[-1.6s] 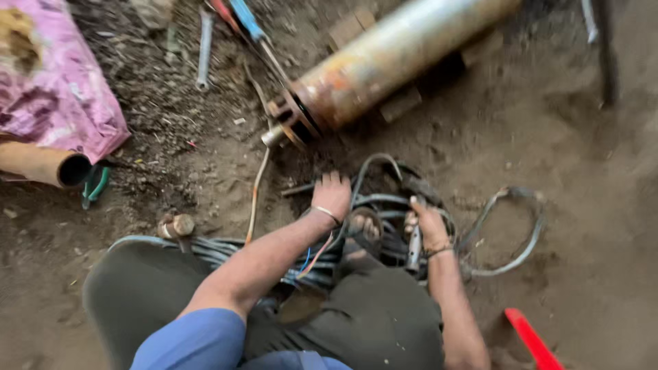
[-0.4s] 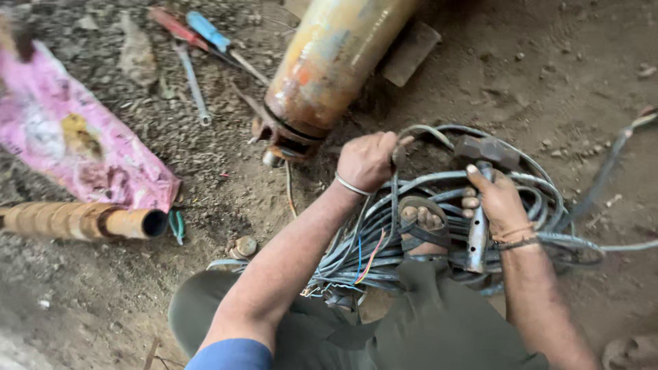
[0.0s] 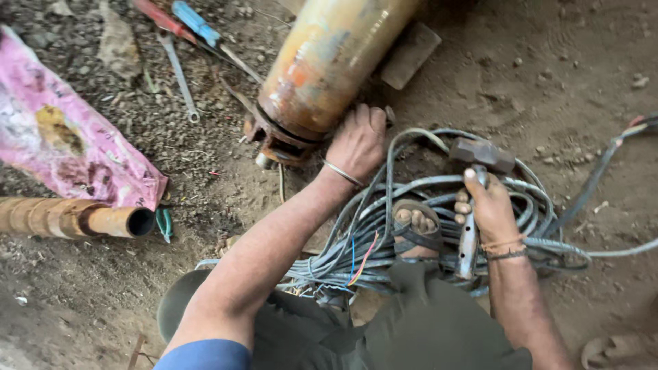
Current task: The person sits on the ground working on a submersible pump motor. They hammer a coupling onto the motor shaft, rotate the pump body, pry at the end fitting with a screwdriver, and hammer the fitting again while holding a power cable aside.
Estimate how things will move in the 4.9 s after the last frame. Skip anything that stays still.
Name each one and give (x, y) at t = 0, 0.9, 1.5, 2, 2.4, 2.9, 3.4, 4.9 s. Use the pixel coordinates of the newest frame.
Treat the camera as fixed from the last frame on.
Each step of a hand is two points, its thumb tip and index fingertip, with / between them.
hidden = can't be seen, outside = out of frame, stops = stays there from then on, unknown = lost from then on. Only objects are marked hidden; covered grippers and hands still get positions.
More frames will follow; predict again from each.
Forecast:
short-handled sledgehammer: (478, 177) (432, 137) (483, 125) (436, 140) (448, 135) (462, 126) (465, 127) (331, 202)
steel chisel: (387, 116) (384, 121) (383, 120) (383, 115) (383, 116) (382, 115) (380, 116) (319, 219)
left hand: (379, 130)/(375, 125) (367, 134)/(365, 128) (368, 134)/(366, 128) (366, 133)/(368, 126) (367, 132)/(366, 127) (365, 132)/(366, 126) (364, 133)/(363, 128) (241, 129)/(267, 134)
right hand: (468, 171)/(469, 182) (431, 155)/(442, 147) (453, 132)/(467, 129) (423, 158)/(428, 145) (428, 155)/(435, 141) (450, 139)/(461, 129) (435, 142)/(442, 140) (371, 183)/(373, 169)

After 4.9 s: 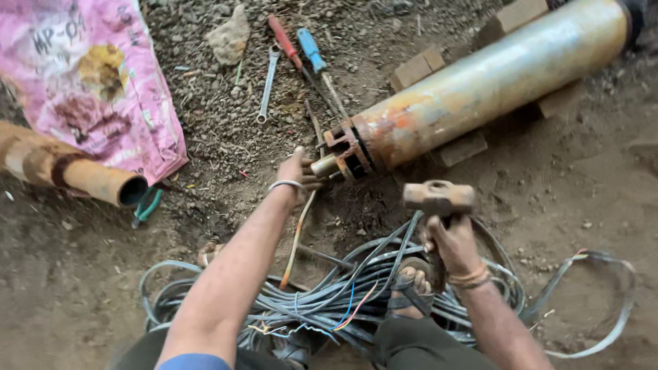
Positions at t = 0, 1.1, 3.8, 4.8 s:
short-handled sledgehammer: (438, 214) (454, 213) (526, 227) (247, 70)
steel cylindrical pump motor: (483, 87) (483, 87) (456, 92) hidden
grey power cable with orange-stained end: (303, 216) (323, 168) (300, 207) (311, 134)
left hand: (301, 147)/(316, 161) (324, 162)/(327, 176) (339, 191)/(340, 197) (334, 189)/(325, 188)
right hand: (437, 221)/(434, 212) (441, 223)/(453, 221) (524, 8)/(551, 3) (315, 119)/(334, 108)

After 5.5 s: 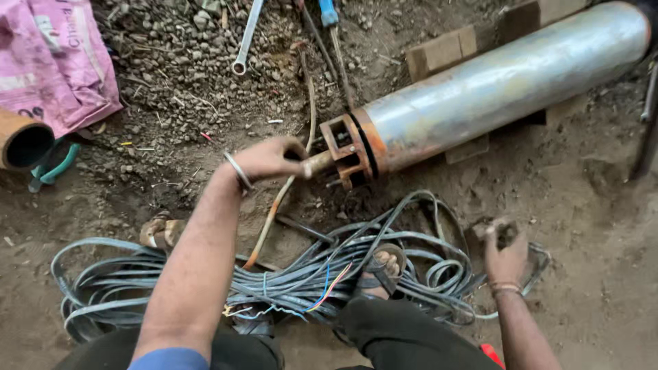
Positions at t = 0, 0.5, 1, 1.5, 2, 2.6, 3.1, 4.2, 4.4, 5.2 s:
short-handled sledgehammer: (498, 238) (502, 237) (418, 226) (390, 200) (411, 209) (408, 201) (395, 189) (369, 186) (377, 190) (396, 185)
steel cylindrical pump motor: (493, 90) (469, 95) (485, 100) (491, 92) (494, 100) (486, 102) (493, 95) (496, 94) (486, 91) (484, 97)
left hand: (307, 174)/(305, 160) (311, 125)/(330, 130) (342, 127)/(339, 130) (340, 125)/(349, 128) (333, 125)/(344, 133) (331, 123)/(338, 133) (325, 127)/(337, 127) (320, 126)/(344, 125) (318, 122)/(334, 129) (321, 123)/(340, 138)
right hand: (487, 223)/(516, 221) (482, 250)/(505, 240) (412, 238)/(412, 234) (382, 213)/(391, 193) (399, 214)/(383, 225) (386, 207)/(383, 221) (392, 200)/(384, 213) (371, 213)/(371, 198) (385, 205)/(382, 194) (391, 187)/(382, 194)

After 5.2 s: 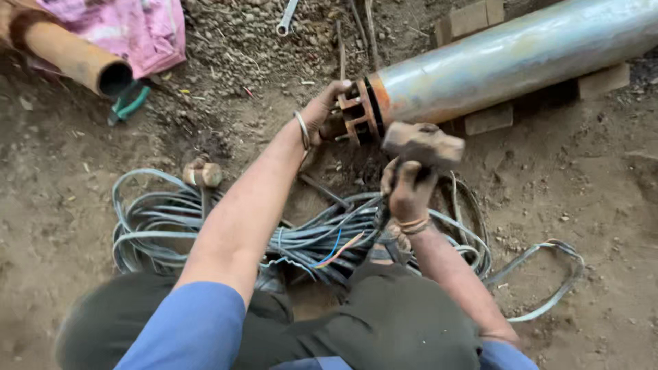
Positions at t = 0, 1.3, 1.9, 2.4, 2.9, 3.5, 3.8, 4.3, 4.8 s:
short-handled sledgehammer: (416, 160) (509, 205) stops
steel cylindrical pump motor: (504, 60) (517, 49) (506, 62) (512, 68) (519, 55) (522, 56) (531, 54) (534, 46) (514, 49)
left hand: (346, 80)/(364, 101) (359, 95)/(352, 108) (396, 58)/(384, 104) (404, 83)/(371, 108) (392, 38)/(378, 98) (386, 71)/(376, 96) (375, 68)/(348, 98) (365, 96)/(356, 87) (369, 136)/(366, 130)
right hand: (406, 148)/(399, 159) (422, 132)/(429, 57) (421, 116)/(397, 110) (439, 125)/(405, 107) (455, 100)/(469, 90) (339, 124)/(342, 104) (347, 142)/(344, 122) (487, 194)/(510, 178) (500, 220)/(510, 204)

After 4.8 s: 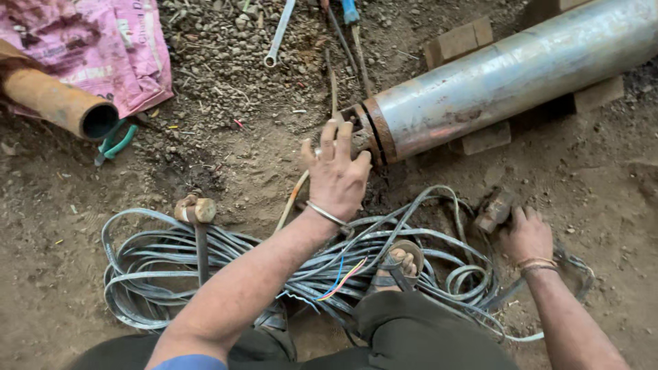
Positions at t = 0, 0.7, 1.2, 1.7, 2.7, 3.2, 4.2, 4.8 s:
short-handled sledgehammer: (506, 218) (485, 225) (483, 243) (411, 179) (418, 180) (387, 176) (426, 185) (386, 177)
steel cylindrical pump motor: (509, 74) (511, 74) (507, 74) (497, 77) (506, 73) (509, 70) (493, 85) (510, 73)
left hand: (366, 165)/(362, 160) (354, 127)/(347, 119) (352, 122)/(349, 111) (346, 114)/(350, 112) (347, 124)/(346, 125) (348, 122)/(347, 125) (347, 118)/(348, 125) (349, 113)/(355, 115)
right hand: (505, 236)/(513, 219) (479, 233)/(494, 228) (459, 236)/(462, 225) (401, 193)/(410, 185) (403, 174)/(399, 166) (379, 178)/(384, 173) (404, 181)/(397, 201) (386, 190)/(399, 178)

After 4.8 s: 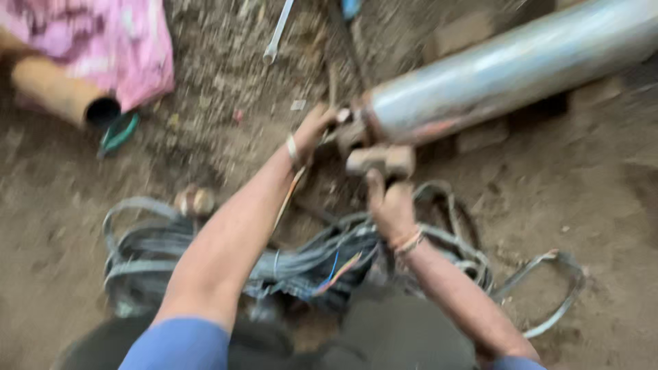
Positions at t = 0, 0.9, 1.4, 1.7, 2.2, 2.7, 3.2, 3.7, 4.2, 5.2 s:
short-handled sledgehammer: (382, 173) (398, 220) (398, 223) (402, 224) (407, 230) (417, 204) (409, 85) (413, 80) (391, 113) (419, 81)
steel cylindrical pump motor: (504, 70) (497, 66) (490, 65) (490, 72) (490, 69) (486, 74) (453, 83) (451, 86) (459, 83) (445, 87)
left hand: (346, 108)/(353, 111) (364, 163)/(355, 157) (358, 146)/(349, 146) (348, 121)/(342, 111) (345, 124)/(334, 110) (294, 95)/(305, 106) (314, 121)/(351, 120) (326, 124)/(353, 120) (331, 134)/(357, 124) (326, 139)/(348, 125)
right hand: (381, 185)/(395, 173) (393, 222)/(400, 210) (394, 223)/(402, 212) (398, 226)/(407, 217) (403, 233)/(409, 227) (415, 192)/(408, 178) (392, 68)/(410, 34) (383, 73)/(439, 34) (364, 92)/(395, 32) (383, 71)/(434, 31)

